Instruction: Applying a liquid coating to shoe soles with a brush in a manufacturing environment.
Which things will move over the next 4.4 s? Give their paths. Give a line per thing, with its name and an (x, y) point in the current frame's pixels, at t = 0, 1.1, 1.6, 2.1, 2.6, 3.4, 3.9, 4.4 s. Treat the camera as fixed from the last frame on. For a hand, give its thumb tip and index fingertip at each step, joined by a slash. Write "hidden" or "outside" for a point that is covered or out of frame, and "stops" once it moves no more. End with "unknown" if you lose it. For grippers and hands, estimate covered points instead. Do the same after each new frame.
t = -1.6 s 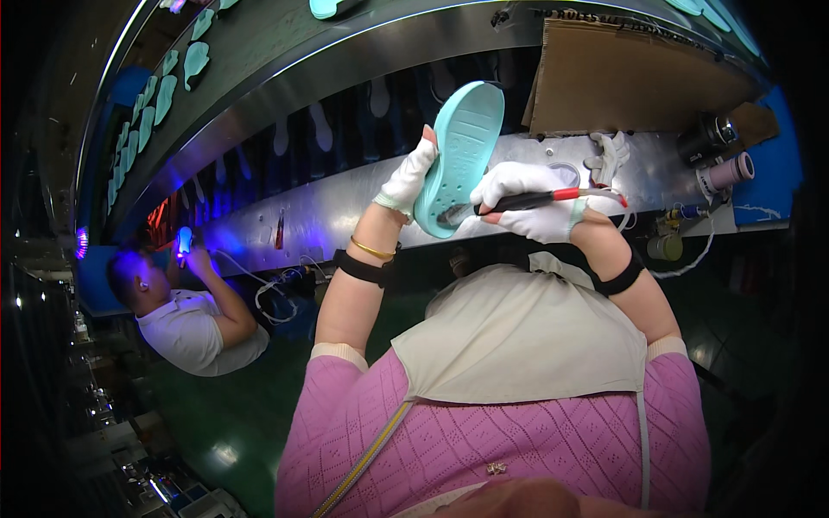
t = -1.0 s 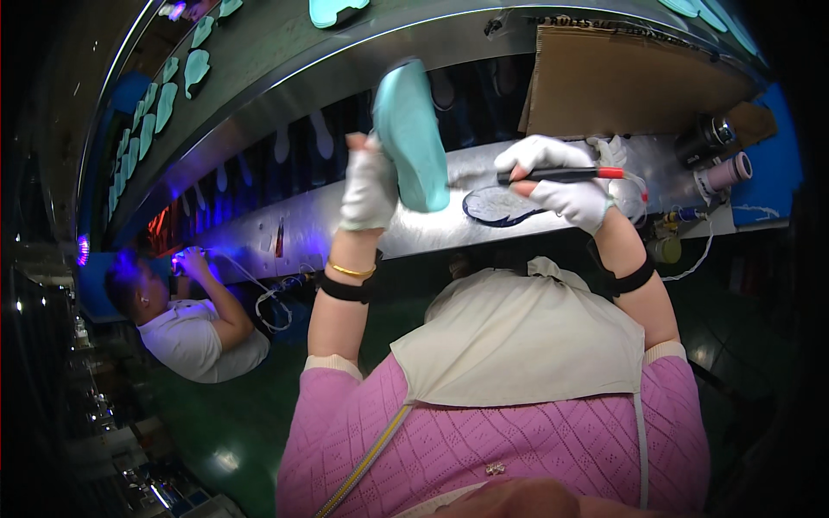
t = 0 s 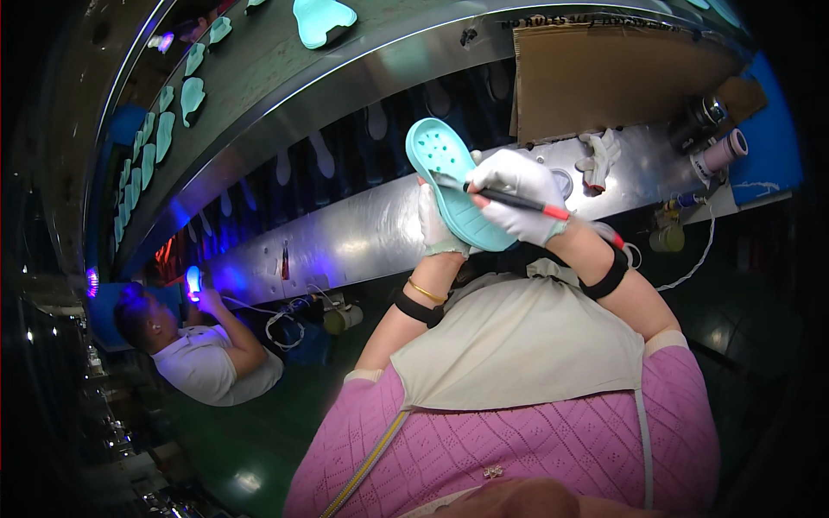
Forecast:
turquoise shoe sole: (456, 185) (439, 165) (434, 155) (454, 167) (451, 196) (433, 176) (435, 193) (413, 186)
black and red brush with feed tube: (505, 198) (511, 225) (512, 213) (489, 215) (498, 204) (489, 212) (505, 132) (500, 188)
left hand: (418, 175)/(456, 153) (397, 179)/(444, 142) (383, 166)/(440, 139) (401, 156)/(441, 156) (428, 166)/(452, 175) (394, 183)/(439, 162) (395, 196)/(453, 178) (380, 193)/(421, 174)
right hand: (481, 197)/(481, 187) (484, 225)/(488, 217) (482, 225)/(487, 217) (465, 235)/(462, 218) (486, 230)/(479, 217) (456, 214)/(458, 206) (473, 140)/(475, 131) (476, 190)/(474, 181)

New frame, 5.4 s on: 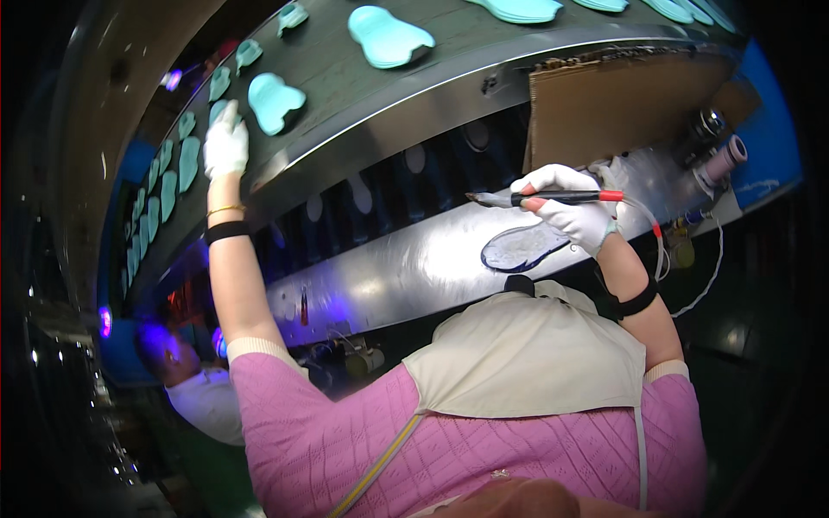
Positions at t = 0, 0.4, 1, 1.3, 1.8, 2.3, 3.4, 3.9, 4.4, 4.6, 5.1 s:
turquoise shoe sole: (219, 114) (224, 135) (460, 302) (495, 272) (481, 263) (483, 278) (476, 241) (467, 240) (472, 245) (500, 242) (474, 226)
black and red brush with feed tube: (547, 197) (552, 207) (546, 206) (536, 196) (518, 255) (545, 266) (538, 262) (537, 254) (546, 204) (541, 195) (538, 247)
left hand: (244, 120)/(235, 103) (225, 151)/(220, 147) (373, 234)/(436, 215) (420, 232)/(491, 202) (413, 224)/(461, 196) (422, 266)/(490, 238) (436, 223)/(482, 215) (444, 204)/(468, 204) (433, 223)/(477, 207) (458, 224)/(501, 206) (428, 220)/(466, 190)
right hand: (526, 206)/(526, 193) (527, 217)/(527, 201) (526, 216)/(525, 201) (509, 205)/(511, 192) (494, 253)/(493, 244) (520, 276)/(519, 270) (519, 289)/(518, 281) (521, 271)/(520, 266) (523, 207)/(526, 196) (515, 199)/(518, 188) (509, 251)/(511, 242)

